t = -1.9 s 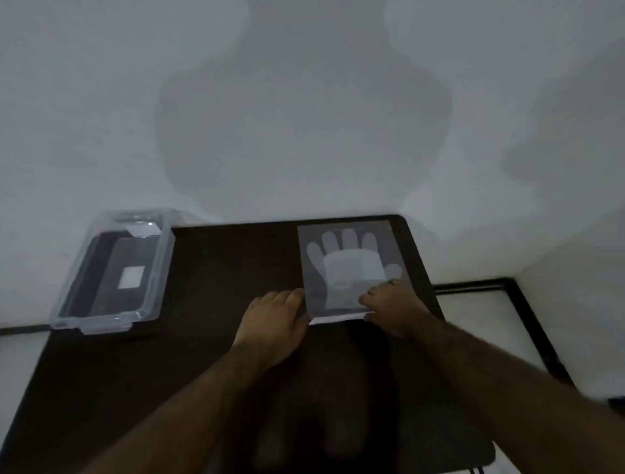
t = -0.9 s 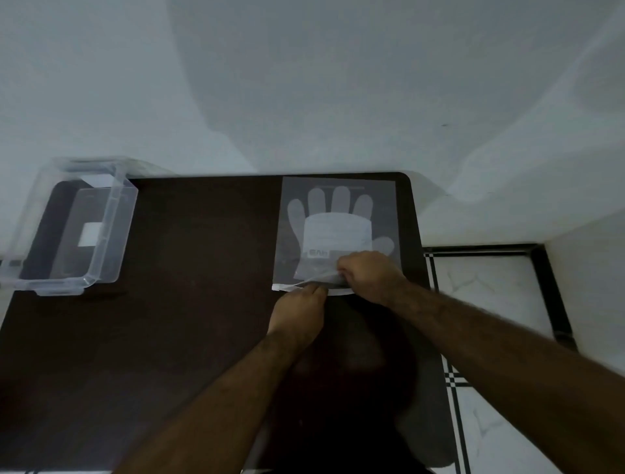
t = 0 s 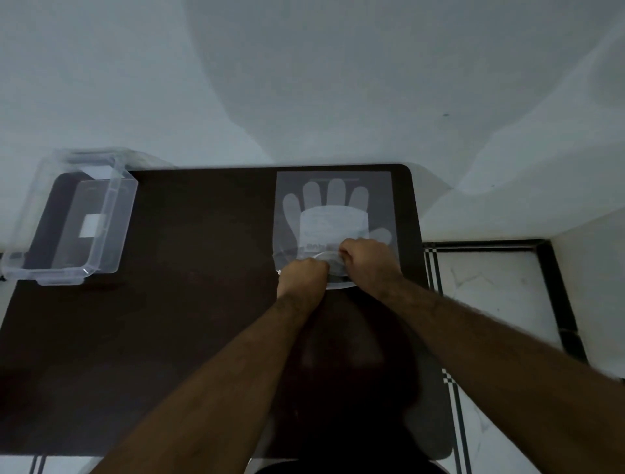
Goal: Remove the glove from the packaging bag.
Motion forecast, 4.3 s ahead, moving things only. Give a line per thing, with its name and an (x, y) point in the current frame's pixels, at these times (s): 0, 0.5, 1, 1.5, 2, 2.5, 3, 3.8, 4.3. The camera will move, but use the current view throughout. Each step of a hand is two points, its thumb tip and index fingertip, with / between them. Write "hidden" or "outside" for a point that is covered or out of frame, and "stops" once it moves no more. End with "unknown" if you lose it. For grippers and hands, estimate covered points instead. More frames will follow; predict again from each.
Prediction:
clear disposable plastic glove: (330, 228) (330, 227) (323, 238) (326, 292) (322, 337) (312, 348) (311, 350) (316, 354) (316, 352)
left hand: (318, 267)/(318, 270) (320, 264)/(320, 262) (309, 276)/(316, 266) (307, 346)/(312, 331) (298, 413)/(305, 392) (297, 416)/(301, 398) (291, 425)/(292, 390) (239, 412)/(244, 407) (282, 406)/(287, 397)
right hand: (342, 251)/(345, 260) (340, 238)/(343, 248) (330, 227)/(330, 216) (331, 235)/(331, 211) (320, 260)/(321, 239) (323, 391)/(319, 375) (322, 393)/(315, 375) (274, 406)/(278, 411) (285, 403)/(282, 407)

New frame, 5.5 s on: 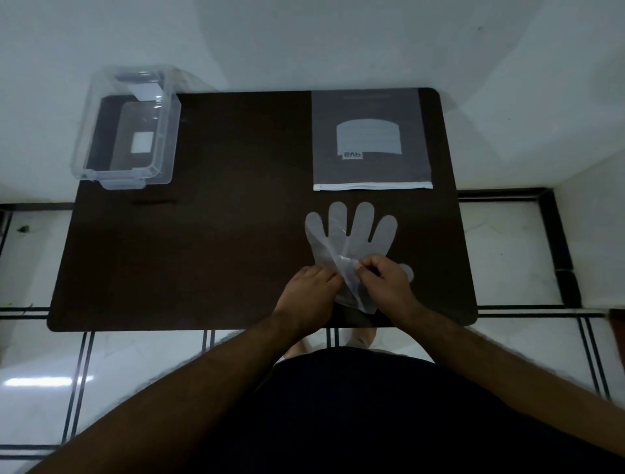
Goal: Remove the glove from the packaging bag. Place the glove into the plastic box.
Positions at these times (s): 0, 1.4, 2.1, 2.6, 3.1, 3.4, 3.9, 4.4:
clear disposable plastic glove: (352, 260) (426, 194) (413, 171) (318, 138) (147, 90) (94, 58) (19, 7) (102, 96)
clear disposable plastic glove: (329, 260) (356, 263) (344, 263) stops
left hand: (341, 298)/(346, 279) (344, 281)/(341, 277) (380, 151)/(390, 124) (235, 116)/(239, 104) (40, 53)/(37, 50) (8, 13)/(3, 14) outside (50, 133)/(64, 129)
right hand: (359, 265)/(357, 269) (431, 143)/(429, 152) (398, 124)/(398, 129) (335, 112)/(332, 102) (123, 42)/(122, 34) (71, 7)/(75, 3) outside (131, 123)/(130, 121)

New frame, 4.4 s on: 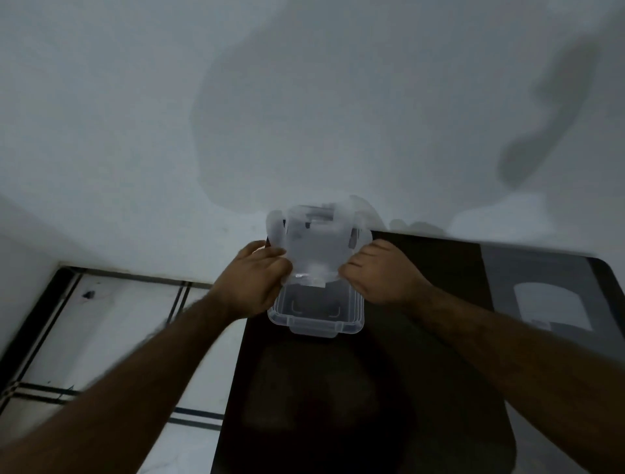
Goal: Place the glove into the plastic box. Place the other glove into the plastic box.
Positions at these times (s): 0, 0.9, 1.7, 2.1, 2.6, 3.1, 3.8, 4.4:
clear disposable plastic glove: (318, 242) (319, 267) (318, 269) (320, 270) (322, 272) (321, 286) stops
clear disposable plastic glove: (539, 452) (539, 452) (539, 452) (539, 452) (539, 452) (539, 452) (542, 471) outside
left hand: (276, 282)/(281, 274) (286, 295)/(297, 286) (294, 293)/(299, 287) (295, 274)/(296, 264) (302, 268)/(307, 256) (440, 416)/(434, 411) outside outside
right hand: (353, 279)/(348, 275) (337, 314)/(332, 303) (335, 304)/(331, 289) (331, 305)/(325, 289) (335, 297)/(334, 288) (487, 456)/(471, 438) outside outside

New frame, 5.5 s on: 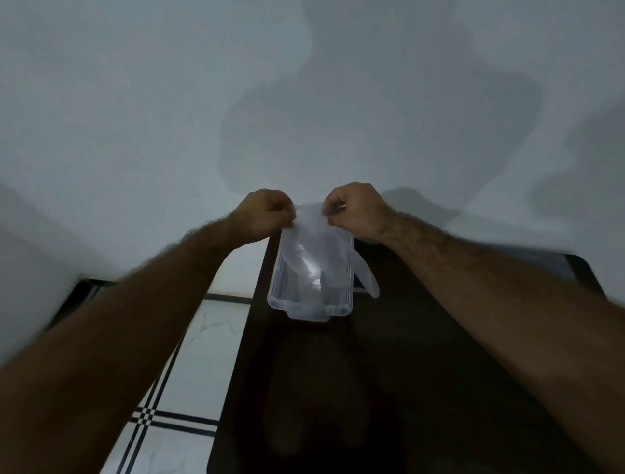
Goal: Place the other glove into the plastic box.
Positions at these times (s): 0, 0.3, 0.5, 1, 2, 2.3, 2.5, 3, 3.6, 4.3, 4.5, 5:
clear disposable plastic glove: (318, 252) (305, 210) (300, 192) (306, 206) (309, 254) stops
left hand: (288, 218)/(291, 222) (285, 177)/(288, 178) (283, 166)/(289, 164) (285, 249)/(290, 243) (289, 277)/(292, 277) (292, 286)/(290, 282) (293, 292)/(287, 286) (290, 292)/(289, 286) (290, 282)/(290, 279) (294, 272)/(296, 266) (295, 270)/(293, 263) (292, 284)/(294, 282)
right hand: (331, 222)/(328, 214) (333, 179)/(331, 176) (339, 170)/(341, 164) (337, 249)/(335, 244) (329, 288)/(330, 282) (328, 300)/(328, 292) (333, 301)/(329, 293) (335, 303)/(323, 296) (332, 305)/(324, 299) (321, 298)/(315, 288) (323, 294)/(316, 283) (330, 296)/(329, 293)

